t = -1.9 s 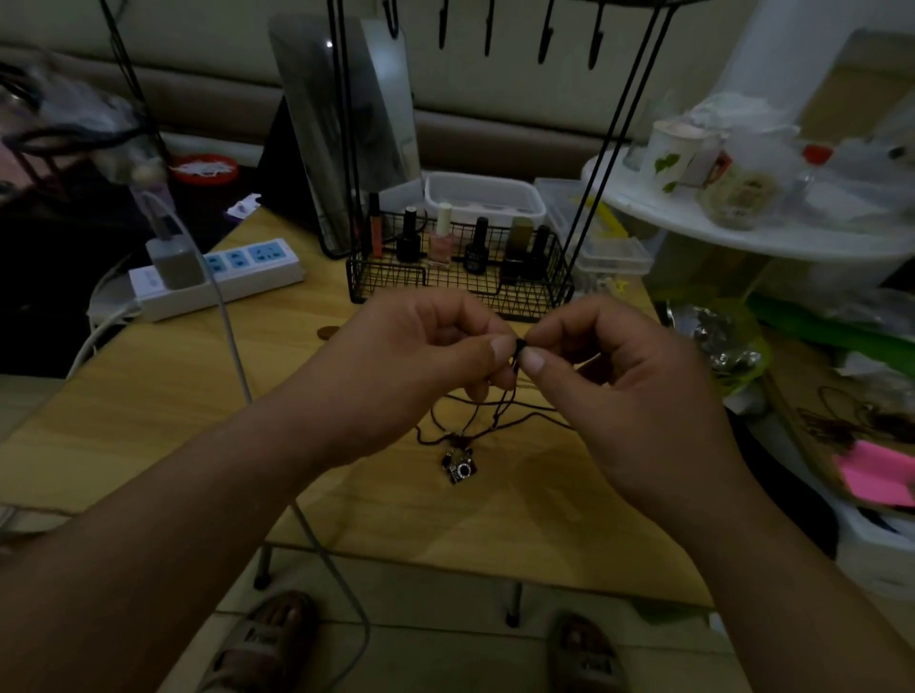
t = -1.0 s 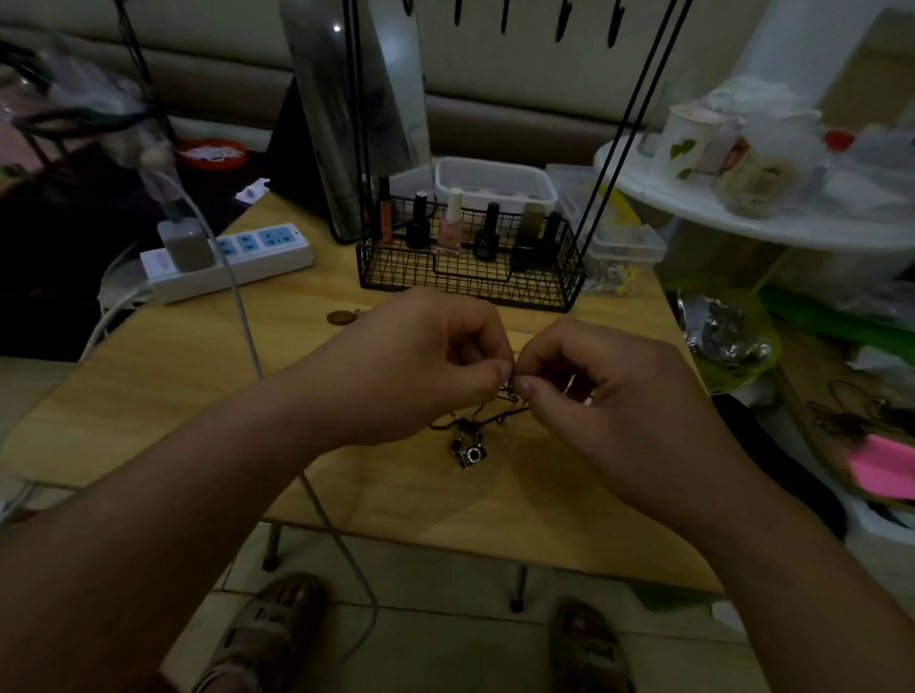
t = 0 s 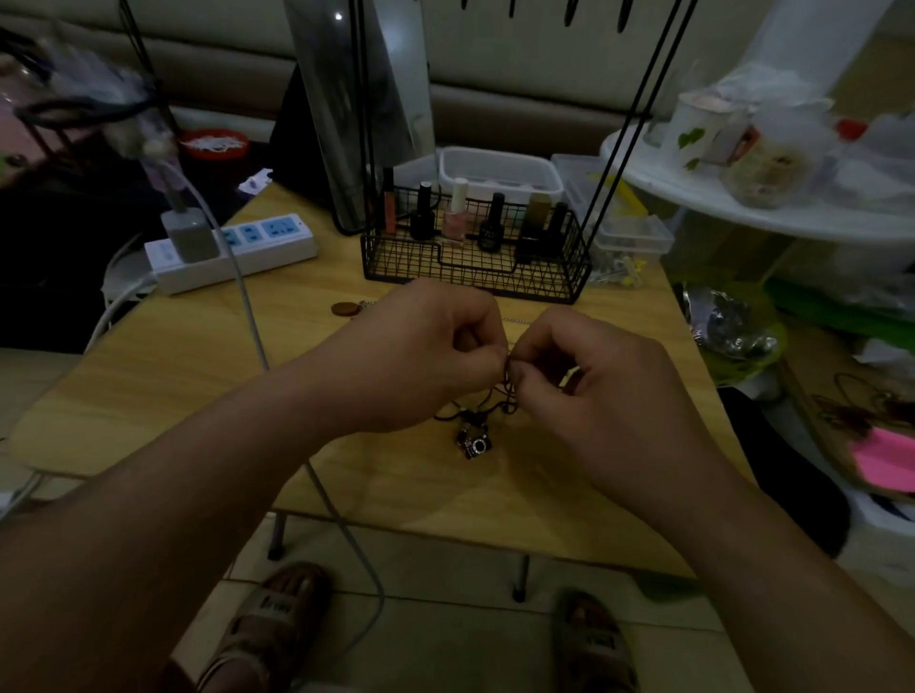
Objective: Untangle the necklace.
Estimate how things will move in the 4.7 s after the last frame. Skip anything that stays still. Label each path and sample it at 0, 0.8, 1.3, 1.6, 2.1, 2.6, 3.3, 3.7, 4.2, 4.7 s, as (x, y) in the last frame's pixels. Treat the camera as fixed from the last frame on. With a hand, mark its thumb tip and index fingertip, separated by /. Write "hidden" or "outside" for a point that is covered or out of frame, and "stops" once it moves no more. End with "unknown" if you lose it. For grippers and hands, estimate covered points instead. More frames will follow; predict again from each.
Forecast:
left hand: (499, 356)/(502, 365) (508, 381)/(508, 382) (502, 329)/(498, 345) (499, 369)/(504, 378) (510, 342)/(507, 340) (525, 358)/(511, 360) (523, 357)/(515, 351) (522, 352)/(510, 357) (527, 338)/(523, 339) (528, 350)/(517, 350)
right hand: (514, 371)/(518, 373) (522, 388)/(520, 391) (530, 341)/(530, 343) (524, 381)/(523, 383) (545, 350)/(537, 366) (536, 355)/(518, 371) (533, 353)/(533, 362) (530, 349)/(527, 360) (543, 334)/(532, 360) (531, 349)/(536, 363)

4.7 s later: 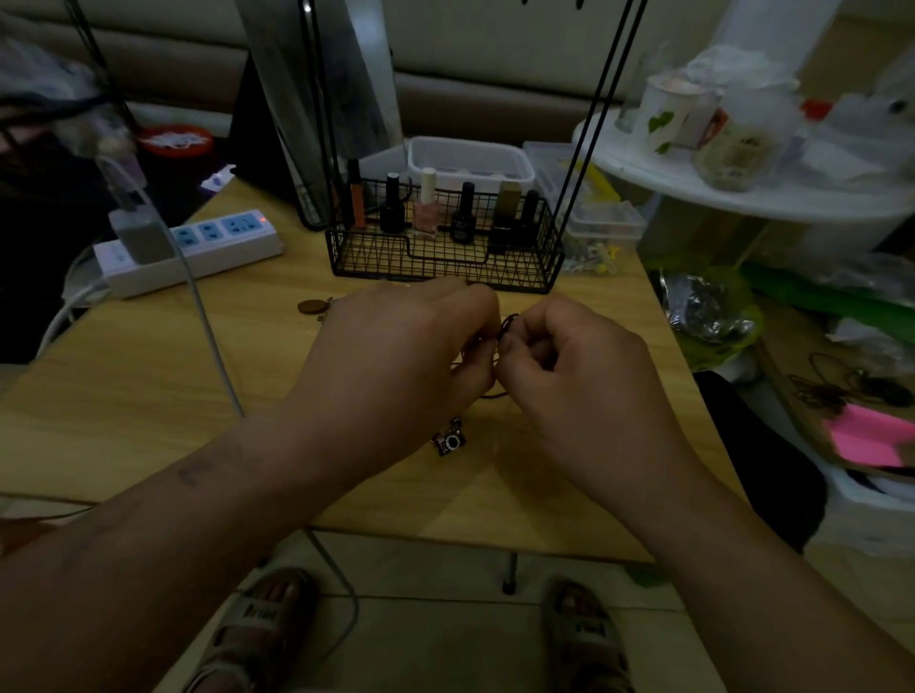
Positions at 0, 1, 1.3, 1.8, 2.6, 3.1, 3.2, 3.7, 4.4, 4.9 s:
black cord necklace with camera pendant: (456, 424) (453, 426) (455, 433) (478, 399) (470, 384) (466, 393) (464, 396) (468, 398) (464, 401) (464, 419)
left hand: (495, 342)/(485, 342) (490, 348)/(474, 349) (494, 341)/(476, 343) (501, 348)/(510, 363) (488, 309)/(493, 319) (492, 322)/(497, 323) (494, 330)/(494, 337) (493, 312)/(496, 326) (493, 337)/(492, 343) (484, 364)/(468, 373)
right hand: (499, 341)/(504, 355) (500, 342)/(498, 356) (504, 338)/(489, 358) (526, 361)/(527, 369) (515, 311)/(516, 313) (514, 336)/(512, 339) (511, 344)/(507, 345) (516, 317)/(520, 319) (500, 348)/(508, 345) (486, 372)/(498, 371)

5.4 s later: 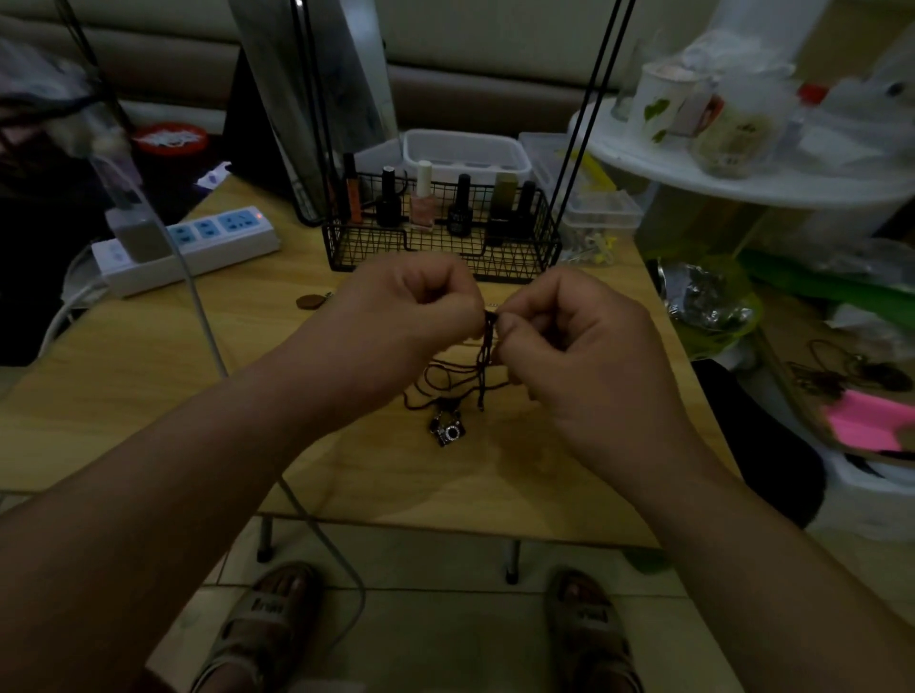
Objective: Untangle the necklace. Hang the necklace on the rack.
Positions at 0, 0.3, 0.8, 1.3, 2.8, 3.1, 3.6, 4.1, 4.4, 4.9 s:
black cord necklace with camera pendant: (463, 383) (465, 383) (464, 393) (454, 375) (508, 308) (510, 297) (484, 294) (465, 420) (473, 373) (514, 184)
left hand: (479, 314)/(473, 335) (474, 318)/(472, 336) (487, 341)/(479, 352) (455, 295)/(458, 315) (488, 325)/(500, 366) (450, 291)/(474, 333) (372, 213)/(411, 228) (430, 259)/(470, 264) (443, 281)/(470, 294) outside
right hand: (501, 327)/(503, 330) (520, 333)/(516, 313) (495, 346)/(494, 345) (500, 362)/(495, 363) (552, 274)/(535, 260) (640, 225)/(571, 263) (598, 284)/(553, 364) (593, 238)/(550, 260) (572, 97)/(506, 127) outside

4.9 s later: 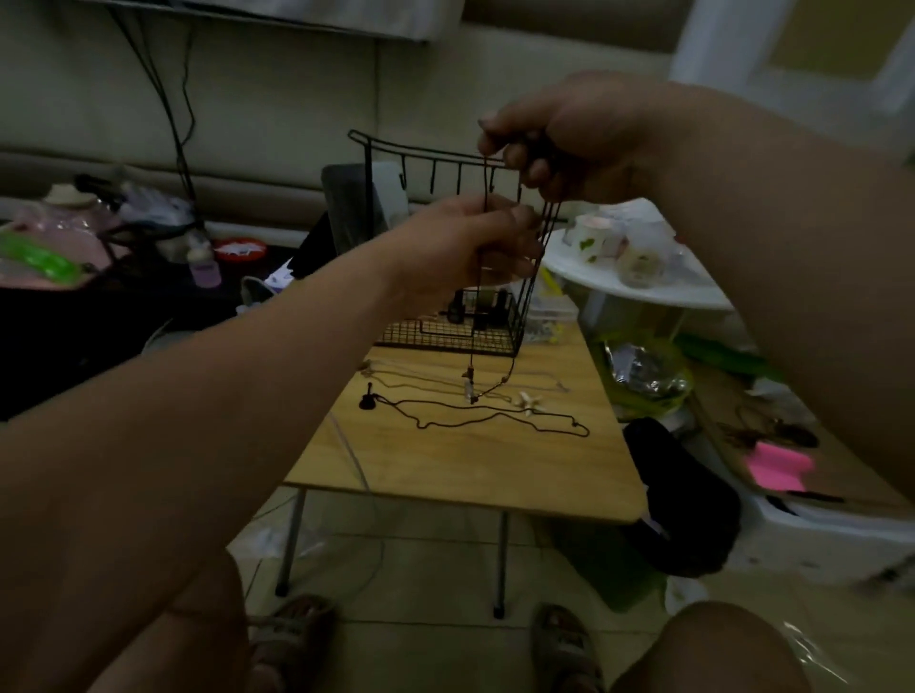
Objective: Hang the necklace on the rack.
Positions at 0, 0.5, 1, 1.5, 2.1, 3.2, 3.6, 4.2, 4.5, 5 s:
black cord necklace with camera pendant: (483, 307) (519, 270) (506, 269) (517, 288) (528, 297) (462, 256) (456, 256) (471, 228) (469, 226) (464, 237)
left hand: (522, 222)/(530, 228) (508, 375)/(526, 385) (450, 373)/(458, 392) (464, 409)/(471, 416) (476, 433)/(480, 425) (519, 106)/(532, 132) (442, 136)/(450, 155) (418, 134)/(421, 145) (414, 141)/(414, 150) (404, 153)/(396, 159)
right hand: (488, 122)/(481, 152) (538, 75)/(511, 100) (555, 103)/(530, 118) (577, 132)/(550, 142) (583, 137)/(559, 152) (521, 118)/(522, 113) (522, 142)/(505, 164) (545, 146)/(534, 163) (530, 153)/(530, 172) (537, 165)/(534, 183)

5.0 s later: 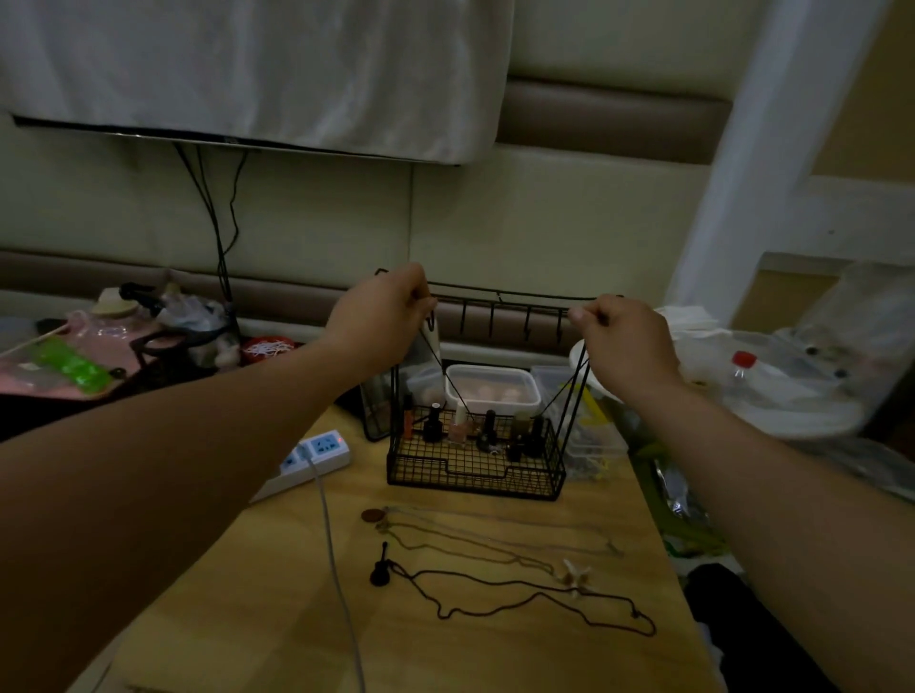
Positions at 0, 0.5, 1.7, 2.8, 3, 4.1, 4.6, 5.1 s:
black cord necklace with camera pendant: (497, 386) (491, 388) (487, 415) stops
black cord necklace with guitar pendant: (508, 596) (508, 596) (508, 596) (508, 596) (504, 613) (486, 494) (500, 390) (491, 408)
left hand: (432, 295)/(424, 301) (419, 306)/(415, 313) (416, 422)/(407, 420) (495, 574)/(490, 578) (499, 646)/(493, 610) (516, 334)/(511, 366) (443, 278)/(443, 304) (426, 307)/(412, 317)
right hand: (579, 306)/(576, 322) (577, 316)/(571, 323) (580, 431)/(575, 447) (512, 617)/(507, 603) (513, 613)/(516, 601) (546, 338)/(549, 359) (590, 301)/(584, 314) (572, 337)/(569, 341)

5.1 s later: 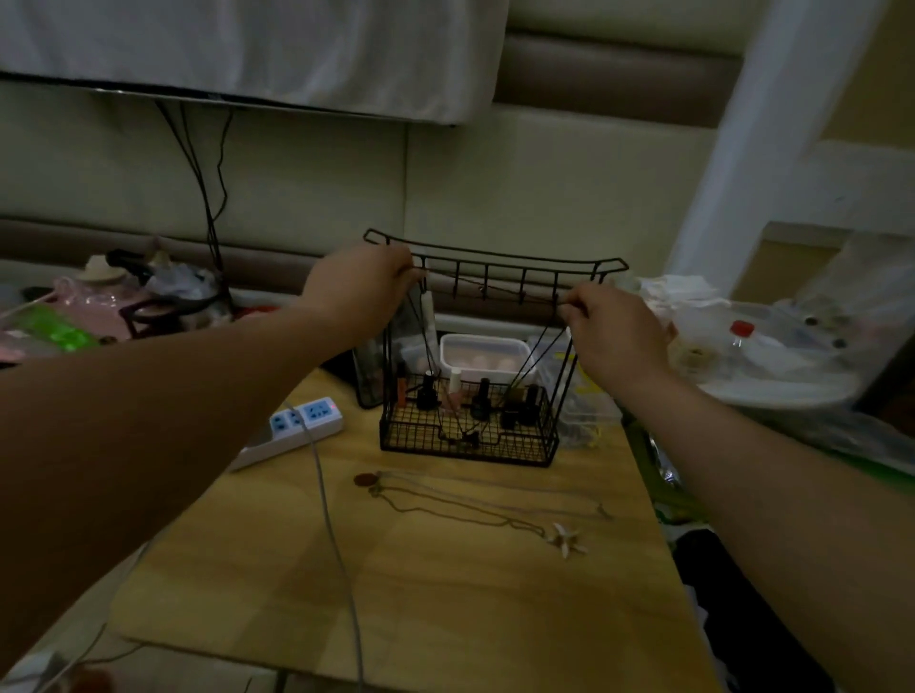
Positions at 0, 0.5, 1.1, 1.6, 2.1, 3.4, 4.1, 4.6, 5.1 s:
chain necklace with starfish pendant: (475, 514) (475, 514) (475, 514) (475, 514) (465, 516) (492, 355) (482, 341) (480, 349) (478, 381)
left hand: (418, 268)/(404, 280) (409, 294)/(399, 310) (405, 349)/(395, 345) (471, 520)/(474, 506) (462, 501)/(457, 506) (472, 291)/(471, 308) (422, 273)/(422, 280) (411, 271)/(411, 277) (413, 304)/(408, 307)
right hand: (567, 301)/(564, 305) (573, 312)/(566, 320) (555, 371)/(556, 377) (530, 513)/(524, 497) (454, 529)/(460, 528) (531, 312)/(525, 325) (554, 285)/(551, 303) (561, 285)/(555, 301) (549, 332)/(543, 347)

